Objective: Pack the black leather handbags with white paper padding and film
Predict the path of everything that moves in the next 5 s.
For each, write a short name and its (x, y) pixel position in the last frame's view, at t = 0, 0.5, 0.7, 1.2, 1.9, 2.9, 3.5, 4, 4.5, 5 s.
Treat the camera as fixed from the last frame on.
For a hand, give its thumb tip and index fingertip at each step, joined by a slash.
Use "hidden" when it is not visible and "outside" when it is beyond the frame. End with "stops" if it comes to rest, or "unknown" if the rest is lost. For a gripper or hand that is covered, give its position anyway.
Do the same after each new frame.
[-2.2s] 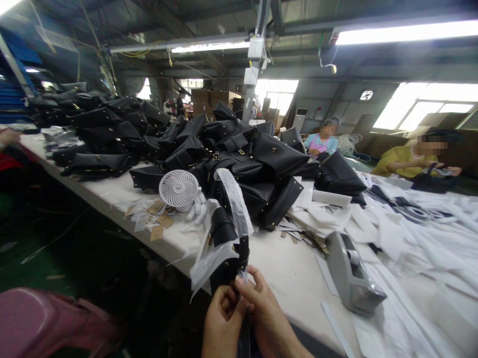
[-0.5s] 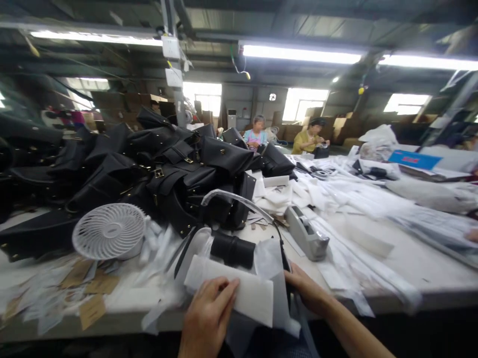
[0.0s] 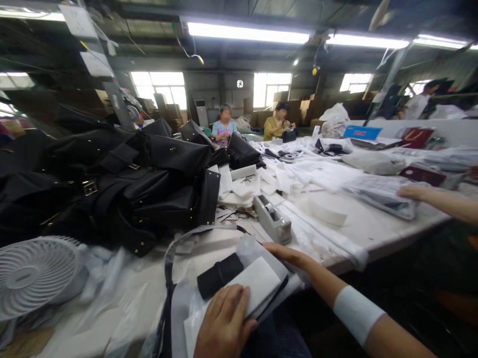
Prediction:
black leather handbag wrapped in white padding and film: (226, 296) (225, 287) (224, 281) (208, 281) (205, 278) (201, 274) (205, 278) stops
left hand: (248, 316)/(247, 289) (247, 303)/(251, 277) (243, 296)/(249, 272) (230, 290)/(235, 268) (230, 289)/(241, 273) unknown

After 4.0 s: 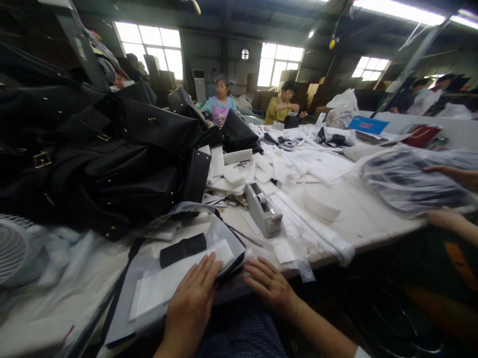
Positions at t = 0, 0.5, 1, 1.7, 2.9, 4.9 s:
left hand: (211, 282)/(221, 261) (211, 281)/(221, 262) (205, 287)/(220, 268) (203, 291)/(219, 272) (208, 285)/(220, 269) (205, 288)/(221, 269)
right hand: (258, 286)/(244, 281) (256, 286)/(244, 282) (239, 318)/(234, 320) (227, 269)/(221, 268) (222, 255)/(218, 243) (275, 239)/(270, 242)

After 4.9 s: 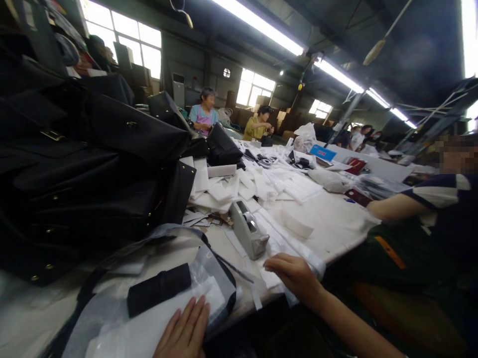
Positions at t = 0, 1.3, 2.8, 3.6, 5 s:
black leather handbag wrapped in white padding and film: (158, 314) (160, 323) (152, 324) (157, 324) (152, 355)
left hand: (187, 338)/(207, 308) (207, 329)/(210, 309) (156, 356)/(166, 317) (116, 352)/(129, 326) outside/(32, 341)
right hand: (269, 267)/(263, 270) (200, 290)/(203, 275) (219, 272)/(220, 255) (216, 275)/(215, 260) (227, 276)/(227, 258)

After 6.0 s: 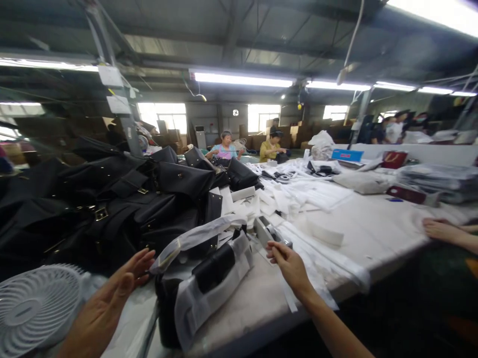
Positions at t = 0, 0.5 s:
black leather handbag wrapped in white padding and film: (211, 288) (194, 298)
left hand: (131, 265)/(144, 249) (166, 259)/(177, 241)
right hand: (269, 245)/(265, 244) (207, 224)/(195, 227)

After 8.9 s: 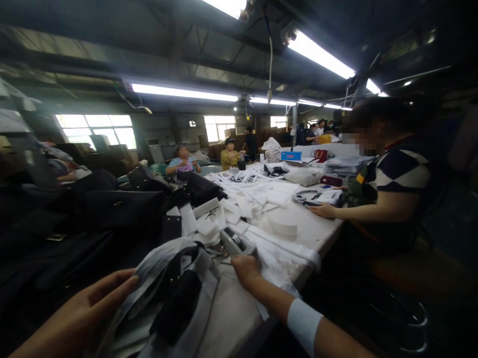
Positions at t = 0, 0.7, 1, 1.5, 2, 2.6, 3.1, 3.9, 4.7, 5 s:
black leather handbag wrapped in white padding and film: (172, 303) (149, 352) outside outside outside outside (143, 357) (153, 354) outside outside
small brown cardboard strip: (227, 262) (163, 297) (161, 297) (157, 303) (138, 290) (139, 289) (137, 289) (140, 292) hidden hidden
left hand: (134, 277)/(141, 275) (131, 283)/(146, 277) (140, 284)/(154, 274) (141, 286)/(151, 279) (136, 284)/(140, 269) (132, 290)/(142, 288) (143, 292)/(143, 293) (144, 297)/(153, 285) (136, 328)/(149, 288) (139, 317)/(148, 288)
right hand: (225, 262)/(225, 260) (164, 296)/(161, 298) (147, 296)/(146, 292) (151, 280)/(142, 280) (146, 281)/(139, 284) (155, 296)/(150, 283) (145, 297)/(140, 290) (149, 290)/(147, 288) (148, 295)/(139, 298) (148, 298)/(141, 294)

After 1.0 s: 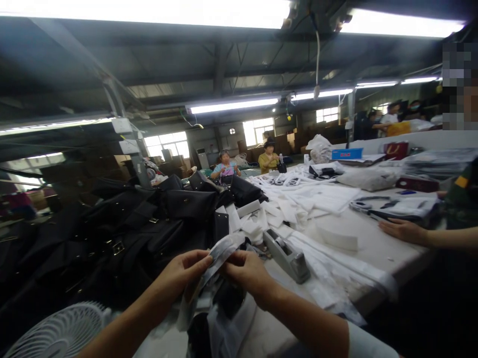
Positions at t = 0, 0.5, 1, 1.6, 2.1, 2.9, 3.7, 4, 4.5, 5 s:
black leather handbag wrapped in white padding and film: (220, 310) (218, 312) (213, 314) (219, 312) (218, 308) (224, 308) (227, 312) (226, 316) (229, 316) (232, 294)
small brown cardboard strip: (226, 271) (224, 273) (210, 261) (212, 260) (211, 260) (212, 262) hidden hidden hidden hidden
left hand: (212, 256)/(218, 254) (214, 257)/(218, 256) (210, 256)/(208, 248) (209, 259)/(212, 261) (216, 262)/(213, 264) (216, 266)/(220, 260) (212, 286)/(218, 261) (214, 278)/(217, 261) (221, 268)/(218, 260) (215, 262)/(212, 256)
right hand: (217, 266)/(215, 264) (220, 256)/(212, 255) (216, 255)/(210, 258) (224, 267)/(218, 258) (216, 266)/(211, 262) (219, 262)/(215, 262) (219, 265)/(212, 267) (220, 266)/(213, 264) (222, 268)/(212, 263) (293, 246)/(294, 252)

